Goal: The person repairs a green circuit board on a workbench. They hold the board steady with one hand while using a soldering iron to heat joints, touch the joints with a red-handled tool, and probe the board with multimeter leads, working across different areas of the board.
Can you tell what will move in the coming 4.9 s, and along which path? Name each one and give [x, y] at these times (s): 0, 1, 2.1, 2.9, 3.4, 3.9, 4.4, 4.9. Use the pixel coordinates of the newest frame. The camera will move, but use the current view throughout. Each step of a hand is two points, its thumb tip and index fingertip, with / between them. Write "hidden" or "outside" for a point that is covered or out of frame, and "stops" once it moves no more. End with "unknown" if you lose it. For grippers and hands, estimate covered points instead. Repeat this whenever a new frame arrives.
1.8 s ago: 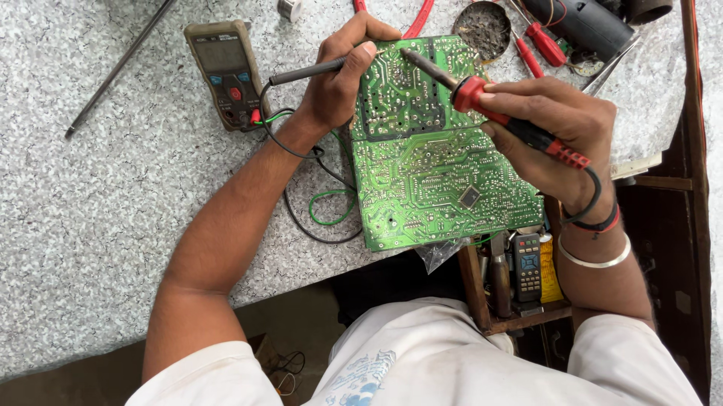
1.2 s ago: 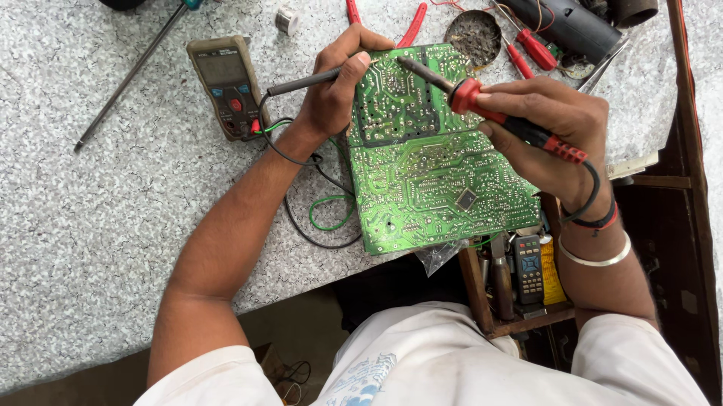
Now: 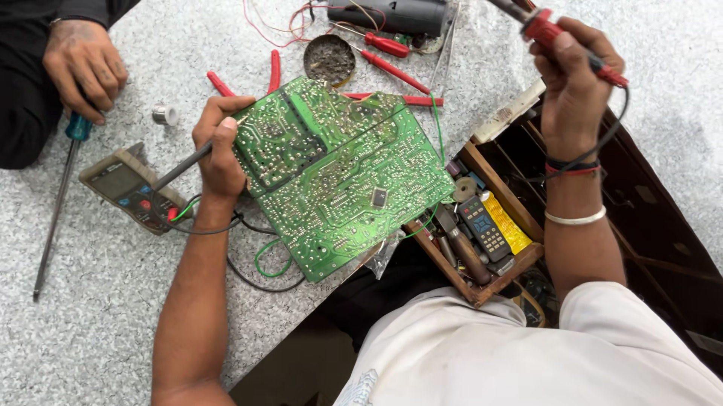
green circuit board: [341, 175] [350, 164] [352, 155] [349, 157] [352, 153] [352, 162] [351, 164] [346, 169]
red and black soldering iron: [542, 28] [458, 22] stops
small red-handled screwdriver: [376, 41] [376, 41] [371, 41] [335, 123] [276, 84] [296, 72] [314, 66] [319, 84]
black multimeter probe: [189, 162] [197, 151] [210, 140] [211, 138] [206, 125] [196, 133] [196, 135] [194, 139]
left hand: [229, 122]/[248, 105] [233, 113]/[252, 99] [242, 109]/[265, 98] [242, 107]/[259, 87] [240, 101]/[267, 78] [239, 109]/[271, 90] stops
right hand: [564, 38]/[561, 21] [509, 22]/outside [379, 44]/[377, 30] [344, 107]/[335, 96] [286, 72]/[275, 64] [286, 81]/[294, 68] [303, 67]/[299, 73] [308, 81]/[310, 89]

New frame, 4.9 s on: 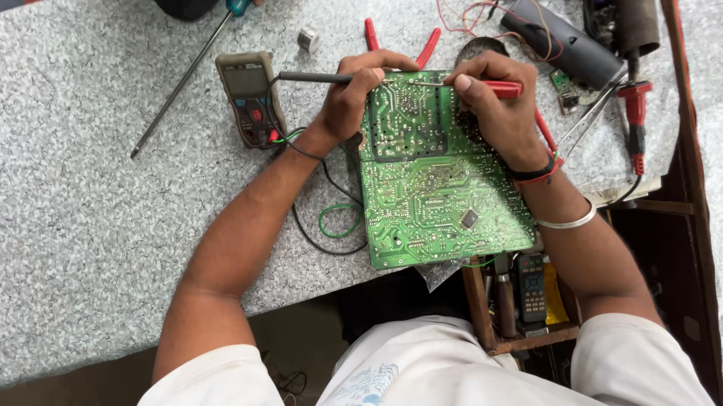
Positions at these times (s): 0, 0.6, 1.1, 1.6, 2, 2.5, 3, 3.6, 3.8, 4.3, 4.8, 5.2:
red and black soldering iron: [635, 95] [635, 95] [635, 95] [635, 95] [635, 95] [635, 95] [635, 95] [635, 95] [635, 95] [645, 94] [704, 98] outside
small red-handled screwdriver: [470, 86] [477, 86] [474, 87] [461, 87] [462, 85] [483, 69] [598, 66] [519, 90] stops
right hand: [462, 78]/[454, 86] [465, 74]/[459, 84] [462, 77]/[454, 86] [449, 78]/[443, 84] [449, 77]/[443, 82] [468, 56]/[458, 55] [583, 48]/[579, 32] [655, 89]/[676, 91] [625, 120]/[649, 132] [599, 111]/[632, 116] [651, 112]/[669, 107] outside/[720, 100]

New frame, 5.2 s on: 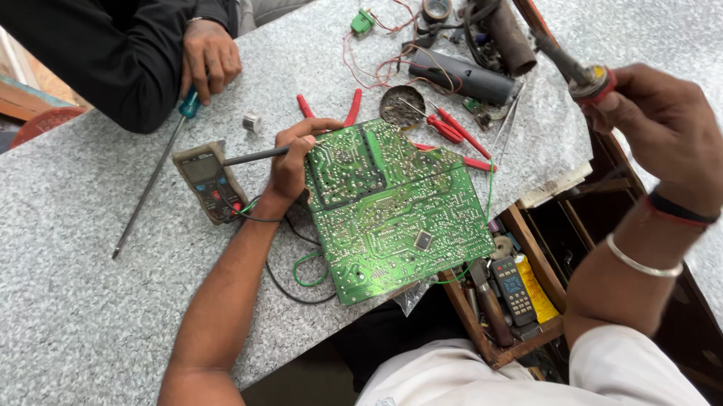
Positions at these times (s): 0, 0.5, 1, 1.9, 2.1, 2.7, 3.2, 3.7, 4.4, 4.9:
red and black soldering iron: [594, 87] [560, 112] [408, 127] [374, 136] [376, 137] [376, 136] [399, 129] [400, 128] [407, 125] [410, 128]
right hand: [605, 100]/[591, 94] [582, 110]/[552, 115] [450, 126]/[457, 110] [415, 130]/[415, 122] [416, 130]/[413, 123] [413, 132]/[414, 123] [431, 130]/[433, 116] stops

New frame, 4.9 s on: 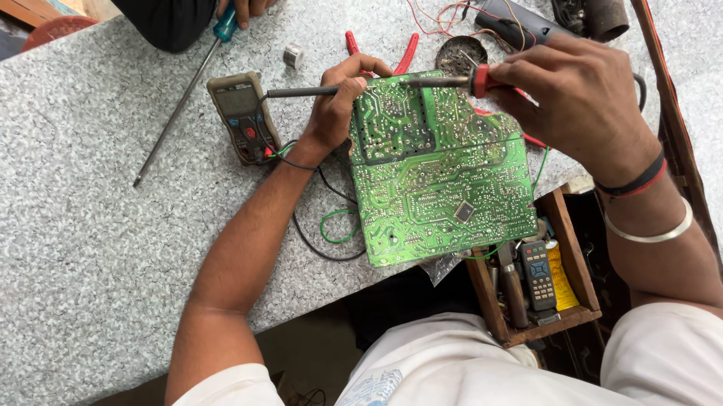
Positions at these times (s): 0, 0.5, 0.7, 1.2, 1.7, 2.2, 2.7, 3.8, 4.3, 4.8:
green circuit board: [441, 170] [437, 176] [424, 179] [427, 176] [436, 176] [439, 173] [440, 173] [437, 178] stops
red and black soldering iron: [483, 81] [659, 122] [654, 124] [614, 74] stops
small red-handled screwdriver: [498, 86] [498, 86] [498, 86] [498, 86] [498, 86] [514, 82] [470, 38] [463, 83] [476, 68] [445, 52]
black multimeter probe: [310, 91] [300, 95] [294, 96] [295, 94] [300, 95] [306, 92] [309, 93] [308, 100] [307, 94] [309, 83]
left hand: [359, 81]/[384, 76] [354, 84]/[378, 79] [347, 85]/[374, 80] [350, 85]/[373, 80] [354, 83]/[378, 81] [348, 64]/[382, 79] [353, 68]/[383, 81] [358, 75]/[385, 88] [357, 70]/[384, 82] [362, 82]/[389, 81]
right hand: [491, 95]/[501, 79] [656, 133]/[669, 124] [655, 137]/[659, 128] [621, 80]/[631, 66] [523, 101]/[525, 88] [510, 95]/[529, 87] [463, 42]/[472, 37] [461, 80]/[452, 82] [461, 67]/[452, 72] [435, 56]/[438, 61]

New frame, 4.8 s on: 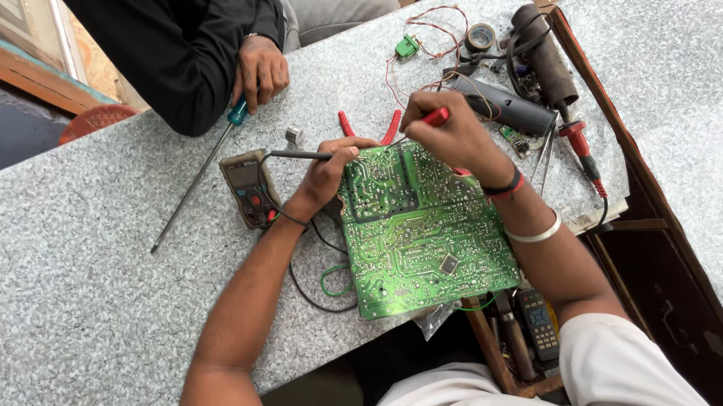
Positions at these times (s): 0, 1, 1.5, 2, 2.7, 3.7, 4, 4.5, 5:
green circuit board: [426, 231] [419, 241] [423, 240] [424, 234] [425, 237] [409, 242] [410, 240] [418, 236] [424, 233]
red and black soldering iron: [574, 133] [574, 133] [574, 133] [574, 133] [574, 133] [570, 140] [607, 176] [577, 160] [479, 153]
small red-handled screwdriver: [423, 125] [401, 133] [409, 122] [411, 126] [454, 127] [470, 143] stops
black multimeter probe: [307, 156] [300, 153] [301, 161] [307, 162] [304, 161] [291, 162] [291, 161] [294, 158] [303, 158]
left hand: [354, 152]/[378, 149] [347, 160]/[373, 157] [350, 160]/[372, 159] [354, 162]/[376, 162] [354, 161]/[372, 161] [341, 162]/[355, 167] [341, 161]/[356, 166] [344, 160]/[360, 164] [352, 160]/[366, 164]
right hand: [413, 129]/[416, 133] [394, 144]/[383, 93] [395, 135]/[401, 78] [407, 129]/[410, 82] [444, 129]/[463, 98] [570, 151]/[580, 149] [615, 183]/[602, 184] [590, 164]/[579, 160] [494, 164]/[499, 147]

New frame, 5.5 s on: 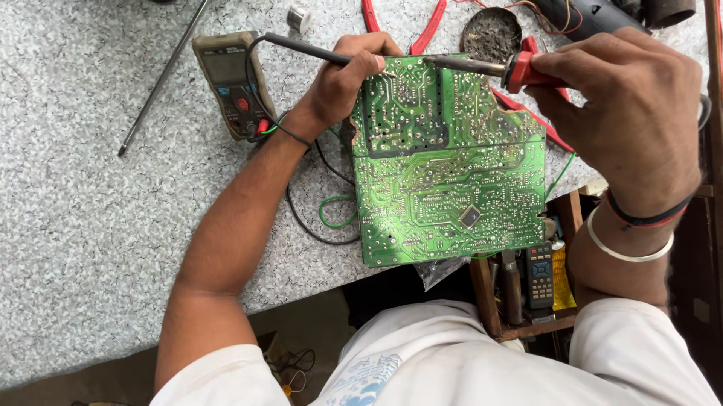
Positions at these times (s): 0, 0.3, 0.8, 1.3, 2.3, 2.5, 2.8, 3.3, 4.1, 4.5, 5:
red and black soldering iron: [520, 72] [519, 72] [518, 72] [517, 74] [516, 71] [506, 79] [506, 80] [508, 77] [503, 81] [507, 81] [722, 40]
left hand: [378, 61]/[392, 69] [378, 62]/[393, 69] [378, 61]/[392, 70] [376, 58]/[392, 69] [374, 59]/[404, 54] [373, 59]/[402, 55] [374, 60]/[402, 55] [373, 59]/[402, 55] [372, 57]/[402, 54] [373, 56]/[403, 52] [370, 50]/[398, 43]
right hand: [536, 84]/[545, 72] [534, 84]/[540, 71] [533, 88]/[537, 71] [532, 84]/[537, 70] [531, 82]/[538, 63] [518, 94]/[526, 71] [511, 95]/[524, 73] [518, 92]/[525, 71] [510, 94]/[520, 78] [516, 96]/[517, 70] [688, 87]/[702, 65]

